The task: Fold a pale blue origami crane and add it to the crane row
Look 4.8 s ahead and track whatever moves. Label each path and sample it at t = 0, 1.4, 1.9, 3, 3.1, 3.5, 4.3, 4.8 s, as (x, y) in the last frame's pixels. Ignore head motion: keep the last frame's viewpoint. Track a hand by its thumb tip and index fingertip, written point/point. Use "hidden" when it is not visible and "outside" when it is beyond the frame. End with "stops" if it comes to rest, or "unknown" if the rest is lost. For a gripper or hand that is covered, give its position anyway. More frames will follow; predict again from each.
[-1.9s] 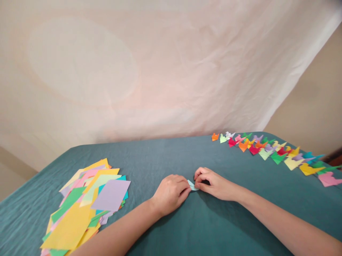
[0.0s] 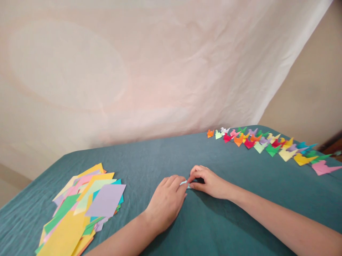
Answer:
left hand: (187, 194)/(192, 188) (192, 216)/(190, 189) (185, 188)/(185, 188) (184, 185)/(185, 182) (184, 185)/(185, 180) (184, 185)/(185, 180) (187, 190)/(193, 186) (187, 190)/(193, 186)
right hand: (190, 186)/(188, 184) (193, 186)/(187, 185) (194, 185)/(189, 185) (196, 186)/(187, 188) (197, 187)/(188, 188) (199, 188)/(189, 189) (204, 186)/(189, 190) (204, 186)/(189, 188)

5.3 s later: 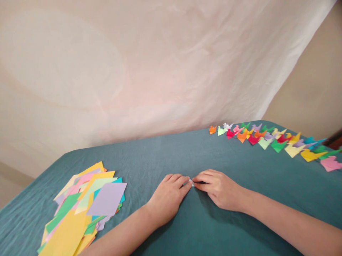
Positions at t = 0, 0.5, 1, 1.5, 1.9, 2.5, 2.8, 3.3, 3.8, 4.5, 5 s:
left hand: (185, 193)/(195, 185) (185, 193)/(194, 185) (185, 194)/(194, 185) (184, 195)/(193, 186) (183, 195)/(191, 186) (182, 194)/(188, 186) (182, 195)/(186, 188) (185, 194)/(191, 185) (183, 192)/(187, 182) (183, 196)/(185, 187) (183, 196)/(185, 187)

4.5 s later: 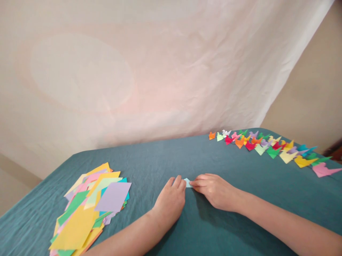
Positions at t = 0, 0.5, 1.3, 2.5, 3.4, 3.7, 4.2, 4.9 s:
pale blue folded origami paper: (188, 183) (187, 182) (188, 183) (186, 183) (188, 184) (190, 183) (195, 175) (196, 174)
left hand: (184, 195)/(186, 187) (184, 195)/(186, 187) (183, 193)/(186, 185) (182, 186)/(185, 182) (189, 192)/(184, 181) (188, 188)/(187, 180) (197, 180)/(195, 178) (194, 172)/(193, 177)
right hand: (198, 192)/(192, 192) (197, 191)/(190, 190) (200, 192)/(194, 194) (198, 187)/(190, 189) (198, 189)/(191, 188) (198, 186)/(196, 183) (199, 176)/(201, 182) (200, 171)/(202, 180)

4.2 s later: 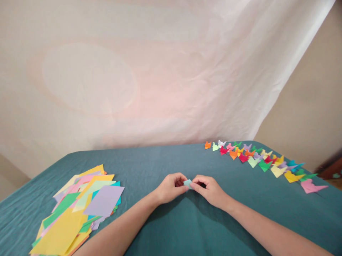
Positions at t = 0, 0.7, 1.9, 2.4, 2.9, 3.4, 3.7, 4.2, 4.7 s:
left hand: (190, 189)/(188, 187) (187, 180)/(187, 185) (189, 184)/(186, 188) (189, 181)/(185, 186) (189, 180)/(187, 182) (189, 183)/(186, 186) (187, 182)/(185, 185) (185, 182)/(185, 178) (184, 185)/(189, 183)
right hand: (192, 184)/(193, 190) (193, 179)/(194, 189) (192, 185)/(190, 187) (192, 184)/(191, 187) (189, 186)/(192, 191) (190, 185)/(192, 190) (191, 183)/(192, 187) (192, 182)/(191, 182) (193, 185)/(189, 186)

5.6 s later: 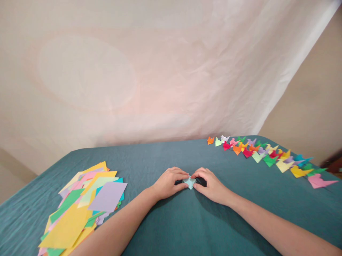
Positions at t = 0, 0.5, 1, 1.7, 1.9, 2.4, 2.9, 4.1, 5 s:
right hand: (196, 184)/(192, 180) (200, 179)/(200, 179) (197, 181)/(200, 183) (197, 181)/(201, 184) (197, 182)/(201, 184) (197, 182)/(201, 184) (198, 182)/(200, 185) (196, 182)/(192, 182) (196, 180)/(191, 181)

